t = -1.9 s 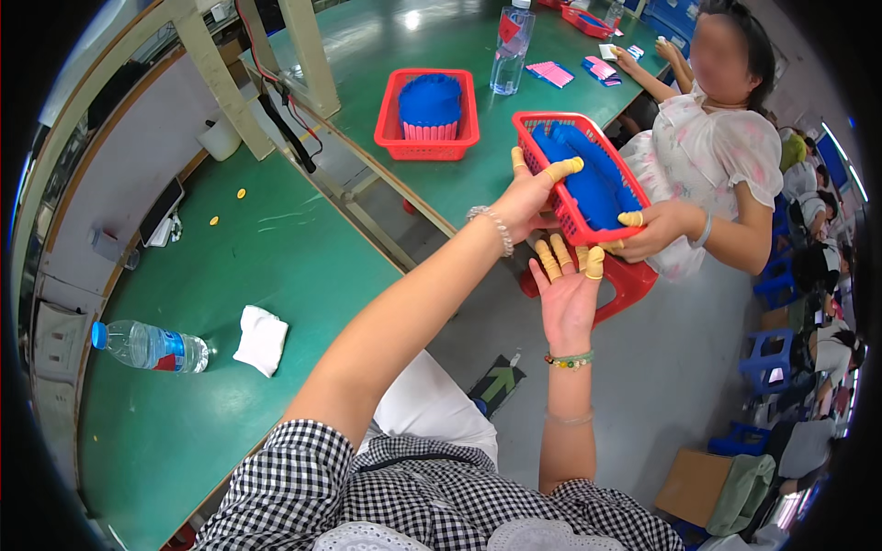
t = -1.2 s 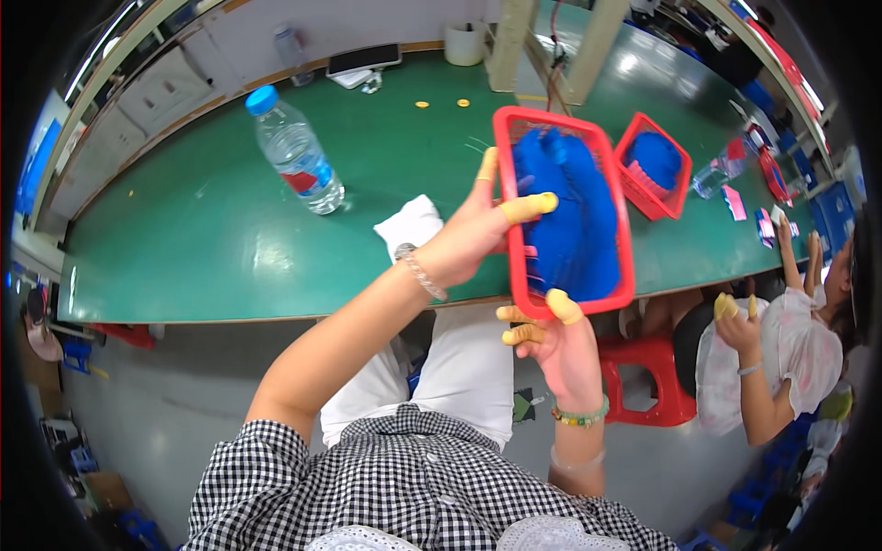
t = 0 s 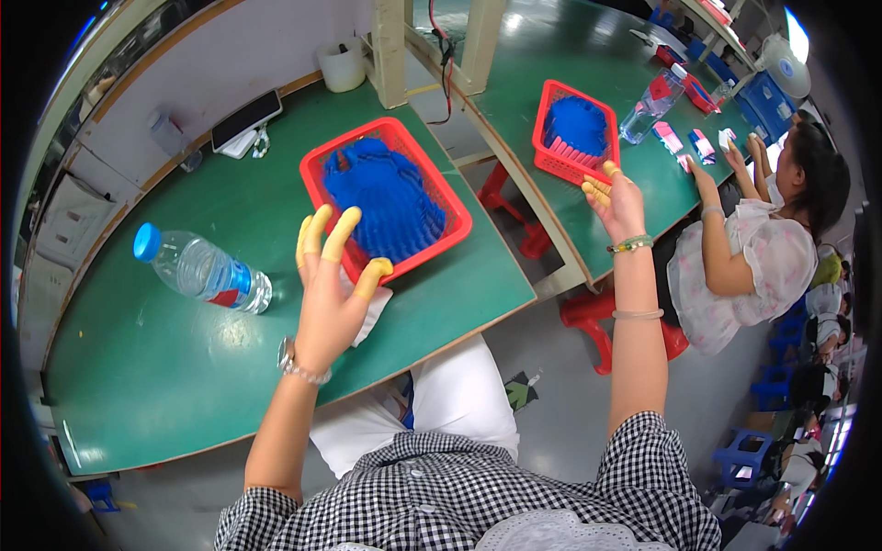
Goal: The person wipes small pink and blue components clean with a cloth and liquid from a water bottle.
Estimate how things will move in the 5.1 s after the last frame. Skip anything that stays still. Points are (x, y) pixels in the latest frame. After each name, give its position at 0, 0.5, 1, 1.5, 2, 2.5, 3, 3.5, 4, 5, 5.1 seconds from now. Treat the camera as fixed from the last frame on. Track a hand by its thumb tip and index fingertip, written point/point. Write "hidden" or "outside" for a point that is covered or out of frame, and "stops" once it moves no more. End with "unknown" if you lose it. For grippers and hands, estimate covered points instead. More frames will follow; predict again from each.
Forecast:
red basket full of blue components: (386, 200) (386, 200) (386, 200) (386, 200) (386, 200) (386, 200) (389, 187) (384, 157) stops
red basket with white label: (576, 134) (532, 87) (524, 74) (513, 68) (513, 68) (523, 74) (553, 109) (563, 142) stops
left hand: (380, 271)/(352, 216) (340, 301)/(303, 251) (342, 304)/(310, 257) (382, 266)/(371, 220) (383, 265)/(377, 231) (383, 277)/(377, 240) (378, 248)/(376, 216) (468, 296)/(481, 278) (452, 293)/(451, 292) (465, 293)/(474, 284) (465, 294)/(474, 285)
right hand: (612, 162)/(602, 166) (573, 105)/(569, 106) (567, 88)/(563, 89) (471, 236)/(473, 198) (477, 234)/(484, 205) (542, 85)/(535, 99) (569, 138)/(566, 143) (491, 238)/(491, 212) (452, 267)/(438, 257) (561, 121)/(566, 118) (561, 122)/(566, 119)

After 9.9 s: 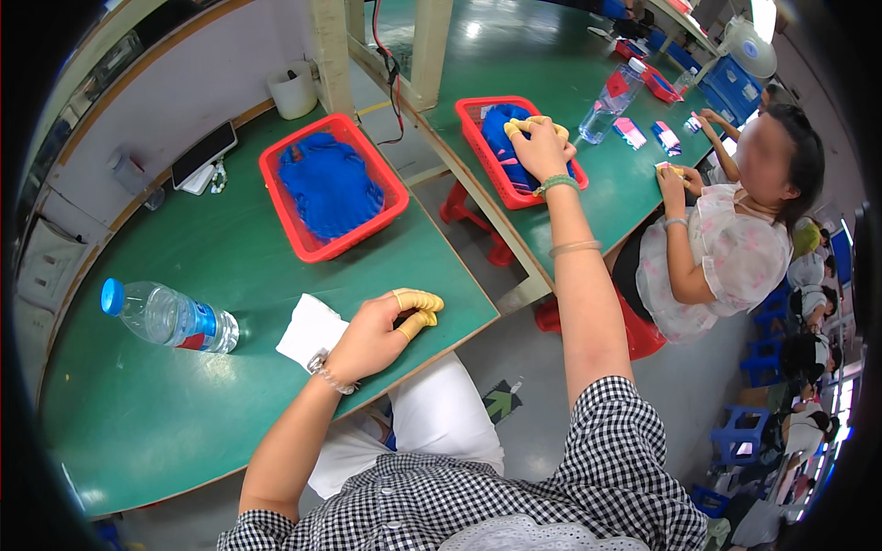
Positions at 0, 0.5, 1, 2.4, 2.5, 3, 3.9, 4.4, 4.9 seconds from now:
stack of pink and blue components: hidden hidden hidden (510, 118) (509, 121) (518, 129) (524, 111) (459, 137) (258, 294)
left hand: (427, 319)/(437, 307) (429, 313)/(436, 302) (430, 321)/(438, 312) (514, 148)/(509, 105) (508, 143)/(503, 106) (499, 147)/(530, 109) (501, 134)/(548, 81) (424, 181)/(449, 76) (268, 328)/(255, 223)
right hand: (506, 130)/(514, 127) (509, 122)/(520, 109) (402, 263)/(395, 243) (423, 294)/(414, 281) (417, 293)/(411, 279) (416, 299)/(406, 284) (414, 299)/(409, 289) (426, 281)/(415, 275) (426, 271)/(414, 271)

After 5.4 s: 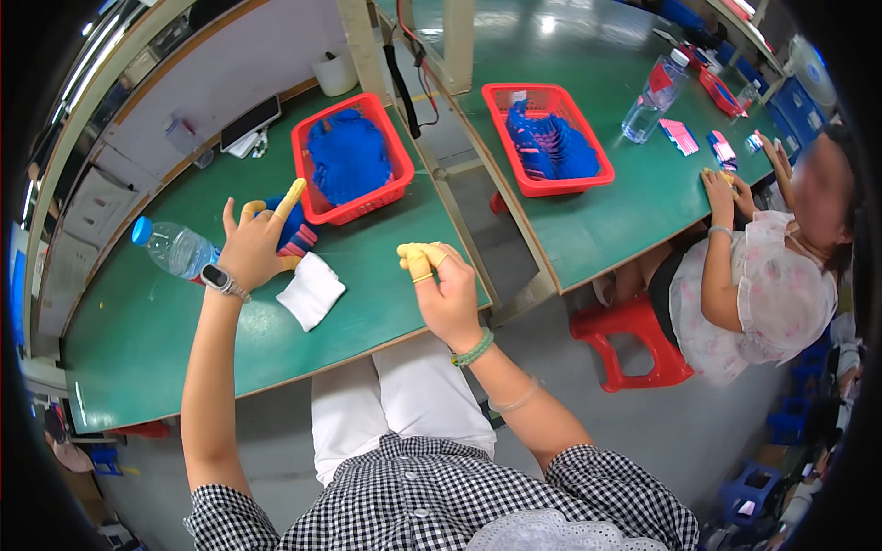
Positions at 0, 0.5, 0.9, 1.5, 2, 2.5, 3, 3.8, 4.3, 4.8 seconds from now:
stack of pink and blue components: (288, 229) (291, 232) (301, 205) stops
stack of pink and blue components: (554, 146) (554, 146) (554, 146) (554, 146) (566, 159) (568, 165) (562, 171) (557, 175) (552, 174) (544, 169)
left hand: (294, 264)/(292, 189) (297, 271)/(284, 183) (388, 191)/(387, 121) (534, 131)/(542, 95) (556, 189)/(583, 119) (547, 181)/(594, 126) (597, 186)/(597, 110) (597, 189)/(590, 119) (590, 177)/(594, 119) (589, 162)/(584, 103)
right hand: (412, 260)/(407, 252) (406, 270)/(402, 261) (404, 268)/(399, 255) (399, 278)/(397, 265) stops

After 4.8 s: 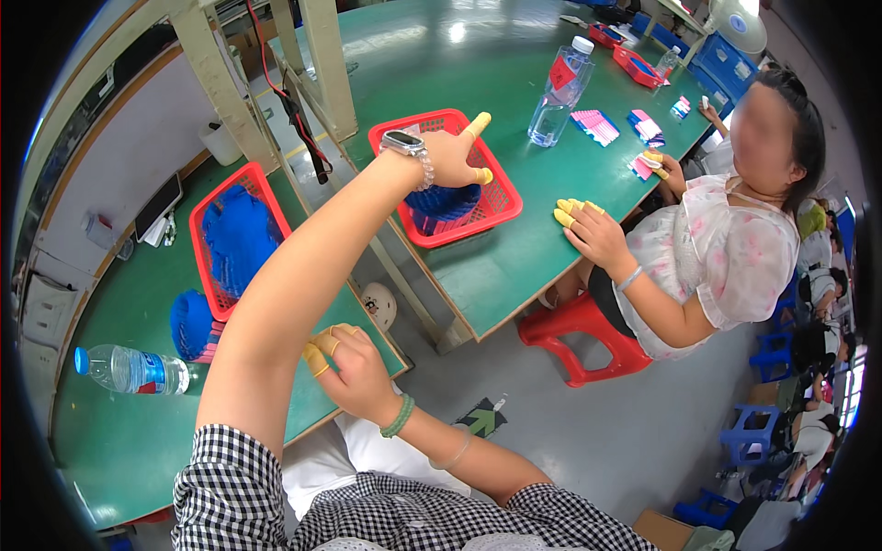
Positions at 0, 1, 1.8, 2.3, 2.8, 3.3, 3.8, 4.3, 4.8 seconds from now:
stack of pink and blue components: (444, 201) (435, 207) (461, 208) (455, 206) (447, 200) stops
left hand: (490, 183)/(479, 116) (465, 202)/(482, 137) (433, 227)/(497, 161) (478, 232)/(483, 148) (445, 155)/(461, 113) (447, 178)/(448, 155) (440, 171)/(455, 166) (449, 232)/(467, 191) (229, 424)/(216, 400)
right hand: (313, 358)/(308, 344) (308, 355)/(304, 343) (308, 358)/(304, 342) (314, 358)/(307, 343) (312, 355)/(306, 343) (314, 356)/(307, 344) (316, 354)/(309, 342) (320, 350)/(319, 339) (328, 330)/(322, 315)

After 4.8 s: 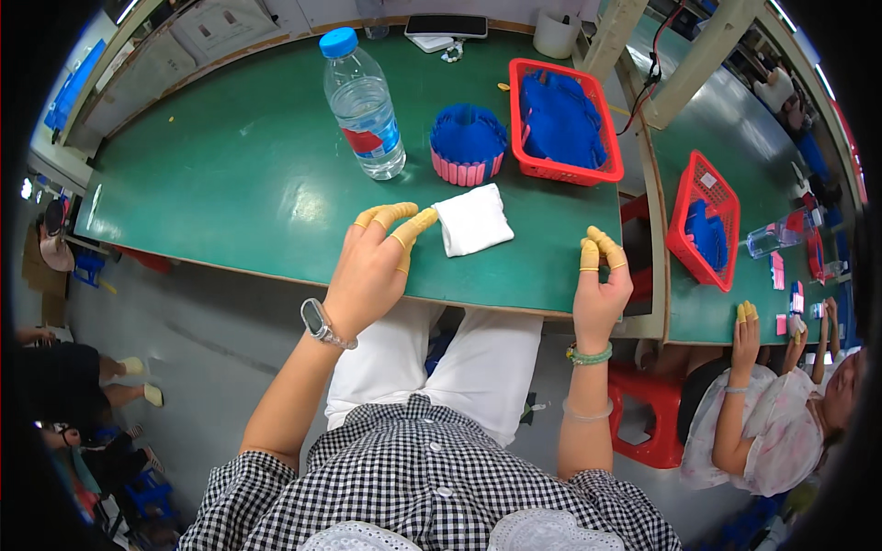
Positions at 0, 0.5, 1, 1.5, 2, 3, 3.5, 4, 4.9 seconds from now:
folded white cloth: (473, 220) (476, 218) (477, 222) (474, 240) (508, 245) (621, 351) (645, 382) (638, 375) (624, 362)
left hand: (410, 246)/(427, 215) (434, 235)/(457, 219) (457, 218)/(460, 183) (464, 244)/(474, 201) (511, 229)/(518, 196) (634, 292)/(653, 262) (670, 258)/(675, 242) (689, 251)/(682, 219) (654, 229)/(678, 214)
right hand: (586, 247)/(591, 233) (463, 270)/(475, 237) (676, 280)/(711, 261) (530, 283)/(580, 240) (477, 270)/(518, 239) (655, 363)/(641, 325) (668, 397)/(662, 364) unknown

